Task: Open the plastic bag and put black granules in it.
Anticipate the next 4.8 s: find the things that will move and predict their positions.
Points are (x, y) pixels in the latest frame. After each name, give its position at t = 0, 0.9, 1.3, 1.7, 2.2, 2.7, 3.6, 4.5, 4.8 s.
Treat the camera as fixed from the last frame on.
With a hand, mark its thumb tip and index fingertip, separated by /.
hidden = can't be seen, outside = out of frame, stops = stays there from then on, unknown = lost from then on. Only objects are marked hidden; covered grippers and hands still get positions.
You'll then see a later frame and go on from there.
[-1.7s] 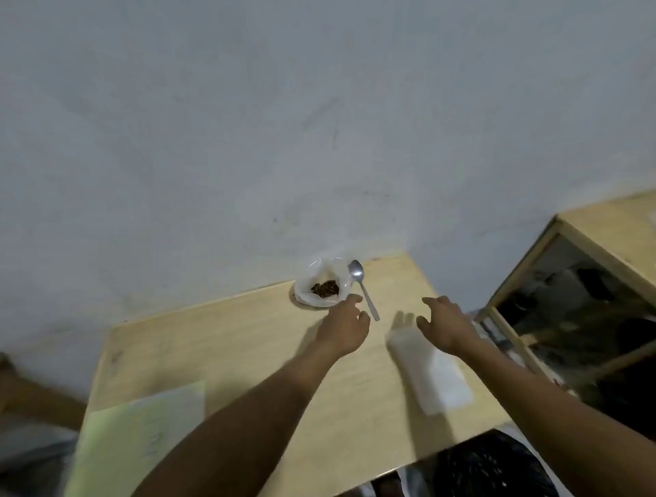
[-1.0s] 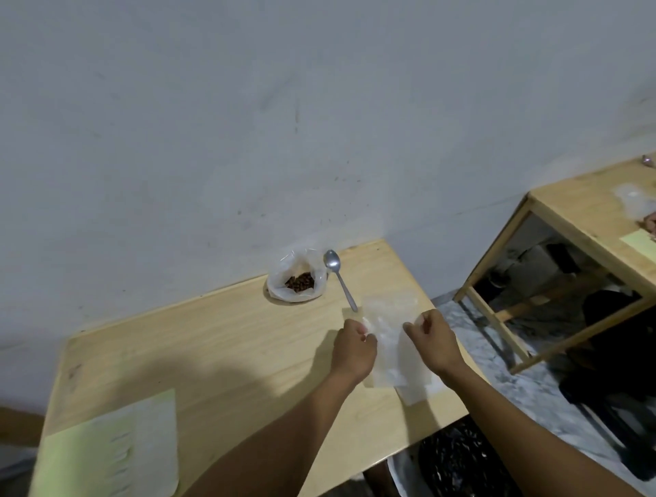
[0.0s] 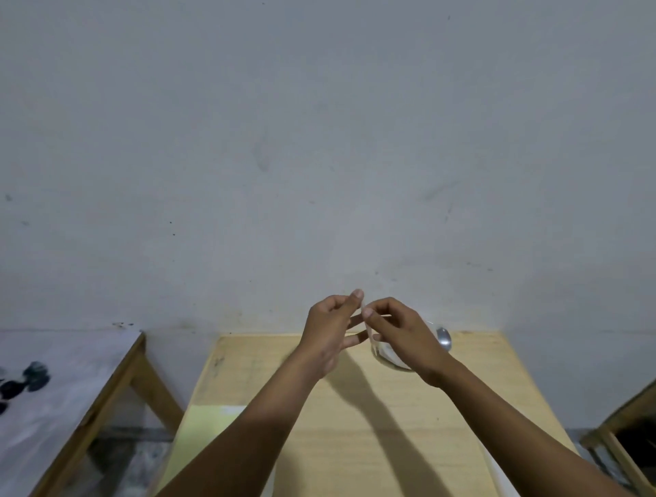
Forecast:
small clear zip bag: (361, 326) (366, 342) (361, 339) (361, 344) (338, 362) (373, 363) (363, 347) (370, 347) (370, 349)
metal spoon: (445, 343) (445, 343) (445, 343) (445, 343) (445, 343) (445, 343) (450, 354) (484, 309) (433, 322)
left hand: (362, 292)/(361, 306) (357, 333)/(355, 340) (351, 340)/(337, 303) (354, 335)/(343, 316) (342, 360)/(326, 324) (369, 388)/(353, 338) (370, 350)/(346, 328) (376, 351)/(356, 329) (372, 356)/(354, 329)
right hand: (365, 309)/(362, 316) (381, 330)/(386, 341) (378, 327)/(384, 336) (377, 331)/(382, 340) (369, 343)/(374, 352) (396, 359)/(404, 366) (459, 373)/(467, 376) (504, 297)/(505, 301) (450, 315)/(440, 315)

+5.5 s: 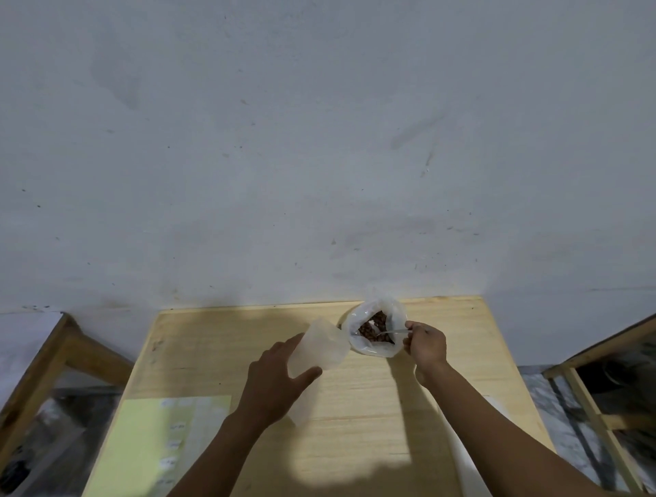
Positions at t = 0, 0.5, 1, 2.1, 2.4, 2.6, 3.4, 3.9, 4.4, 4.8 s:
small clear zip bag: (315, 358) (323, 349) (330, 330) (341, 362) (341, 360) (335, 357) (317, 336) (301, 341) (305, 341) (311, 339)
metal spoon: (394, 332) (414, 318) (377, 300) (397, 338) (399, 338) (408, 329) (377, 322) (388, 330) (379, 373) (381, 375)
left hand: (319, 364)/(302, 328) (327, 358)/(311, 318) (334, 337)/(319, 300) (344, 373)/(328, 334) (344, 371)/(329, 332) (340, 368)/(326, 328) (324, 347)/(310, 309) (311, 352)/(291, 315) (308, 355)/(292, 318) (319, 353)/(303, 315)
right hand: (419, 332)/(403, 327) (451, 309)/(432, 310) (406, 281)/(388, 287) (423, 332)/(409, 332) (421, 336)/(406, 334) (441, 327)/(423, 325) (411, 317)/(395, 316) (423, 323)/(406, 324) (411, 366)/(395, 369) (402, 362)/(414, 364)

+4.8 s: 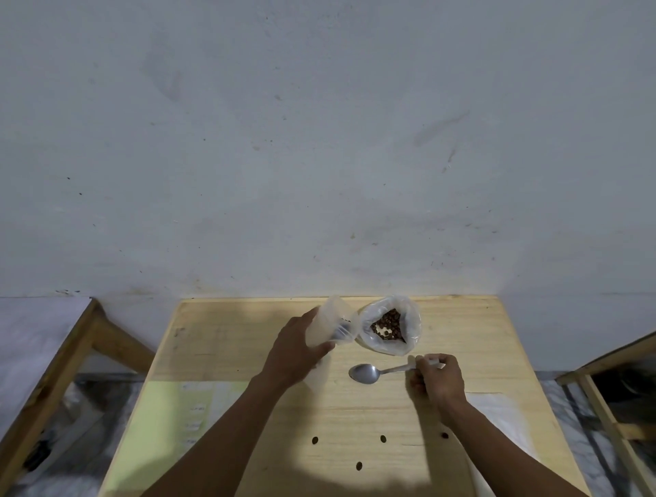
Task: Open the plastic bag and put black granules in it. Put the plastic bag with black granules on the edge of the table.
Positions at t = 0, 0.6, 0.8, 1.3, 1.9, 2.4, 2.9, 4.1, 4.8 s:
small clear zip bag: (329, 330) (344, 330) (344, 325) (351, 324) (360, 335) (346, 349) (325, 357) (284, 368) (263, 429)
left hand: (336, 343)/(321, 306) (357, 337)/(345, 314) (355, 330)/(335, 295) (321, 319)/(328, 302) (340, 307)/(338, 311) (334, 314)/(332, 318) (301, 313)/(303, 318) (278, 374)/(267, 349) (264, 444)/(247, 414)
right hand: (417, 357)/(428, 360) (368, 305)/(370, 294) (359, 310)/(368, 295) (375, 298)/(372, 307) (369, 312)/(373, 310) (349, 314)/(352, 315) (347, 317)/(357, 323) (323, 373)/(325, 339) (296, 432)/(309, 413)

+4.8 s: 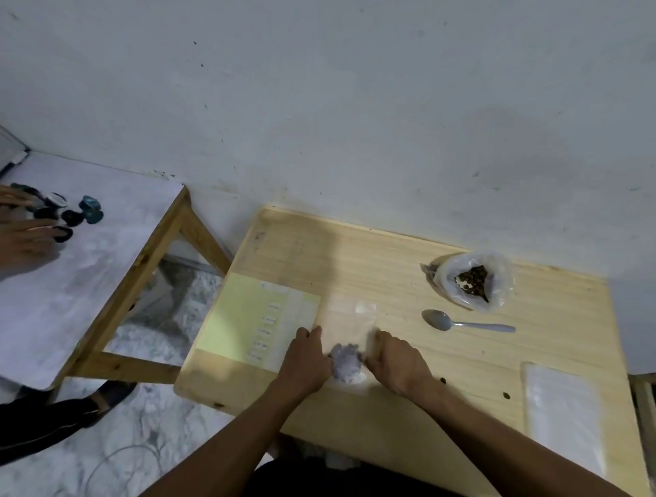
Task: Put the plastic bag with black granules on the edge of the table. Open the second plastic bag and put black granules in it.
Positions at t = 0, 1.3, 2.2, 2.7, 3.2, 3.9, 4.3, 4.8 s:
small clear zip bag: (347, 342) (387, 367) stops
small clear zip bag: (564, 415) (589, 425) (541, 301) (526, 286) (513, 278) (520, 284) (517, 288) (508, 290)
left hand: (331, 353)/(316, 324) (549, 399)/(532, 372) (511, 261)/(504, 272) (501, 262)/(488, 268) (486, 269)/(479, 281) (497, 284)/(493, 263) (513, 322)/(481, 251) (485, 322)/(466, 254)
right hand: (363, 352)/(374, 339) (603, 415)/(613, 428) (526, 281)/(510, 281) (502, 275)/(495, 283) (520, 272)/(511, 290) (540, 259)/(528, 248) (537, 257)/(523, 255) (525, 269)/(512, 273)

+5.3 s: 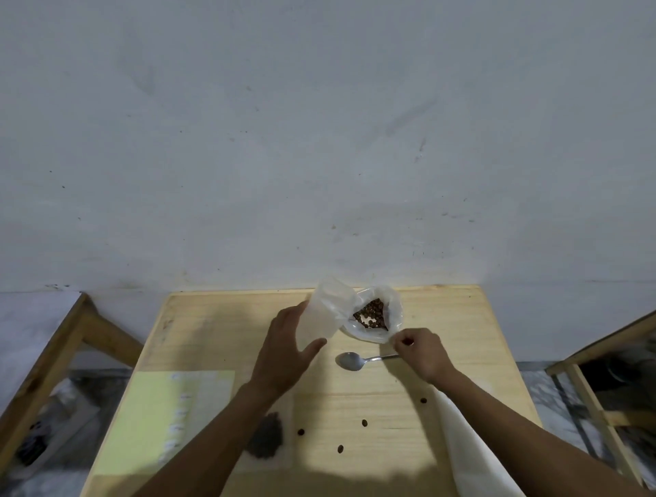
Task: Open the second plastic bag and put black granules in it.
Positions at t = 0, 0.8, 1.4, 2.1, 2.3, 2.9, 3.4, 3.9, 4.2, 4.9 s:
small clear zip bag: (323, 316) (307, 321) (346, 347) (360, 346) (356, 345) (354, 337) (353, 338) (364, 342) (362, 343) (352, 337)
metal spoon: (375, 359) (386, 329) (394, 305) (393, 319) (408, 315) (407, 310) (415, 297) (399, 314) (384, 314) (426, 308)
left hand: (323, 340)/(305, 301) (312, 344)/(289, 308) (343, 372)/(334, 331) (352, 372)/(350, 326) (347, 369)/(343, 325) (348, 360)/(341, 319) (348, 364)/(340, 324) (356, 367)/(354, 320) (354, 369)/(352, 322) (341, 366)/(340, 324)
right hand: (397, 344)/(392, 354) (412, 329)/(400, 328) (409, 306)/(397, 302) (416, 318)/(402, 311) (437, 314)/(423, 308) (437, 296)/(420, 296) (441, 286)/(426, 285) (409, 311)/(400, 308) (386, 310)/(377, 312) (460, 297)/(442, 301)

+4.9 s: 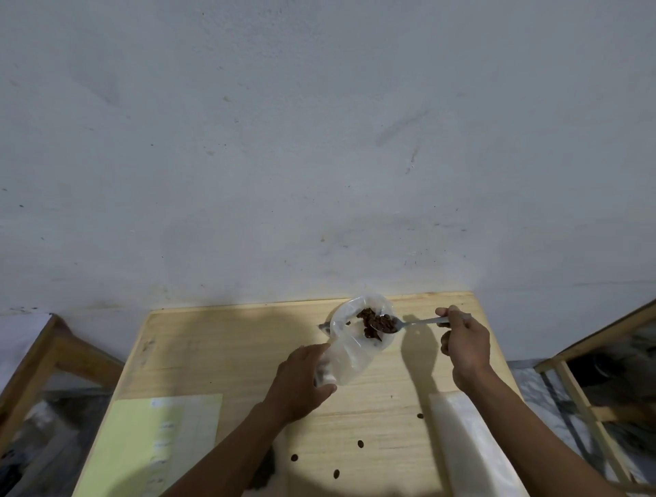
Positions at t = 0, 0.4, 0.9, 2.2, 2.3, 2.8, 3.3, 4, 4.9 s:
small clear zip bag: (344, 354) (344, 352) (324, 360) (355, 327) (355, 333) (361, 347) (357, 349) (340, 341) (271, 418)
metal spoon: (420, 322) (389, 326) (408, 345) (387, 383) stops
left hand: (335, 385)/(332, 340) (339, 380)/(332, 339) (328, 391)/(315, 360) (359, 360)/(340, 321) (359, 352)/(343, 321) (333, 323)/(329, 331) (347, 333)/(347, 336) (310, 314)/(312, 324) (253, 433)/(240, 398)
right hand: (454, 309)/(436, 314) (411, 305)/(397, 311) (444, 313)/(424, 328) (366, 333)/(363, 327) (374, 320)/(372, 329) (382, 318)/(387, 334) (361, 330)/(361, 327) (367, 324)/(376, 332) (297, 413)/(299, 386)

